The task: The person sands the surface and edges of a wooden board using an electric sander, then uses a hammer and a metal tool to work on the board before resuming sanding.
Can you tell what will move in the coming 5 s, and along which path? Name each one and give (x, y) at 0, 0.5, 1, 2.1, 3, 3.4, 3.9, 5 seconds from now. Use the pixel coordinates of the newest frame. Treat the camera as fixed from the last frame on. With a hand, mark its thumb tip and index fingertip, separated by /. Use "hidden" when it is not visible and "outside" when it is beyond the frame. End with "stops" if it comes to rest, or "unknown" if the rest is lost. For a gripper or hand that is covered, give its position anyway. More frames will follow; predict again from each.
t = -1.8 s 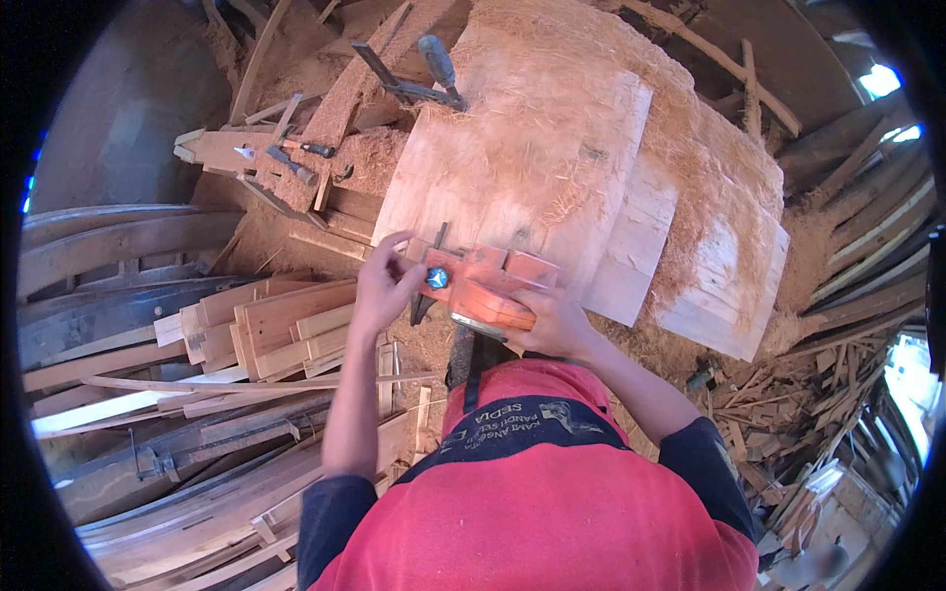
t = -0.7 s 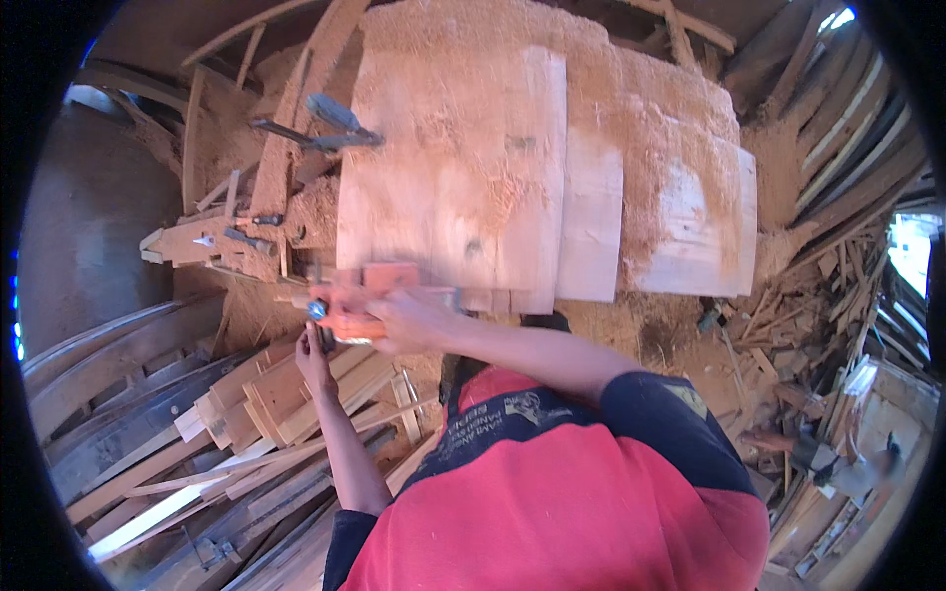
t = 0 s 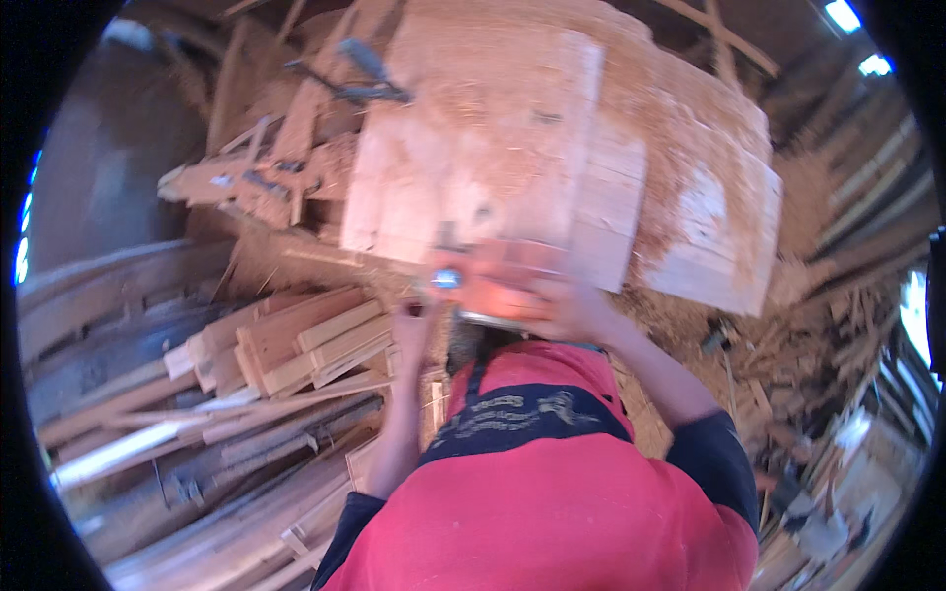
orange electric hand planer: (500, 288) (474, 279) (339, 252) (392, 260) (554, 301) (432, 272) (362, 257) (365, 258)
left hand: (436, 295)/(427, 305) (423, 288)/(408, 297) (302, 263)/(309, 269) (342, 271)/(339, 276) (499, 309)/(472, 309) (382, 283)/(370, 286) (318, 267)/(320, 270) (322, 268)/(316, 270)
right hand: (523, 323)/(528, 295) (497, 312)/(499, 287) (349, 279)/(359, 261) (399, 294)/(407, 272) (583, 338)/(587, 311) (449, 307)/(455, 283) (376, 287)/(382, 265) (368, 281)/(375, 260)

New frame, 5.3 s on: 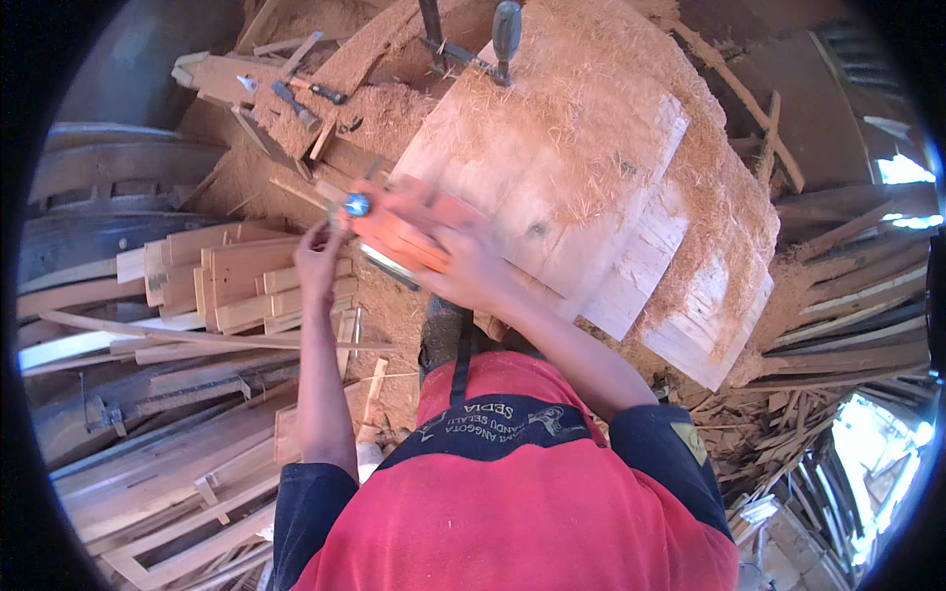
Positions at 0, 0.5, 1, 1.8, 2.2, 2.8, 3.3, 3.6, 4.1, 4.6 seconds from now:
orange electric hand planer: (406, 230) (552, 310) (401, 223) (529, 293) (403, 223) (574, 331) (452, 255) (404, 224) (570, 324) (379, 211)
left hand: (347, 227)/(335, 223) (495, 310)/(455, 293) (351, 222)/(334, 220) (484, 294)/(430, 272) (362, 221)/(334, 210) (521, 318)/(477, 301) (399, 237)/(373, 232) (349, 214)/(334, 211) (524, 316)/(476, 303) (330, 207)/(315, 206)
right hand: (424, 272)/(434, 246) (583, 356)/(583, 334) (420, 259)/(423, 238) (565, 334)/(564, 319) (425, 258)/(421, 229) (604, 374)/(598, 339) (482, 295)/(479, 274) (420, 265)/(416, 240) (604, 367)/(602, 350) (394, 252)/(392, 234)

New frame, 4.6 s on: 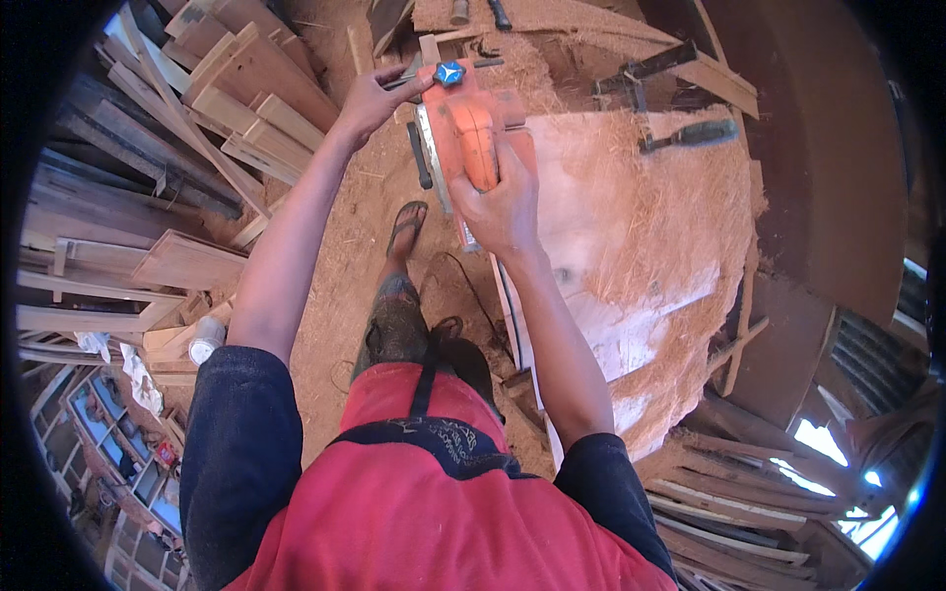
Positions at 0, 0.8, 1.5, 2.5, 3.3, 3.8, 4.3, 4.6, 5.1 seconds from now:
orange electric hand planer: (470, 136) (492, 224) (530, 386) (530, 391) (494, 197) (524, 351) (478, 136) (523, 340) (505, 238)
left hand: (429, 89)/(406, 76) (456, 170)/(427, 142) (499, 351)/(464, 302) (498, 354)/(468, 304) (455, 141)/(429, 117) (491, 312)/(459, 264) (440, 91)/(420, 75) (490, 299)/(460, 251) (468, 187)/(442, 153)
right hand: (463, 182)/(476, 165) (489, 281)/(514, 235) (523, 437)/(538, 410) (524, 438)/(537, 418) (481, 249)/(507, 215) (521, 404)/(532, 388) (471, 181)/(487, 164) (517, 394)/(531, 371) (500, 296)/(513, 272)

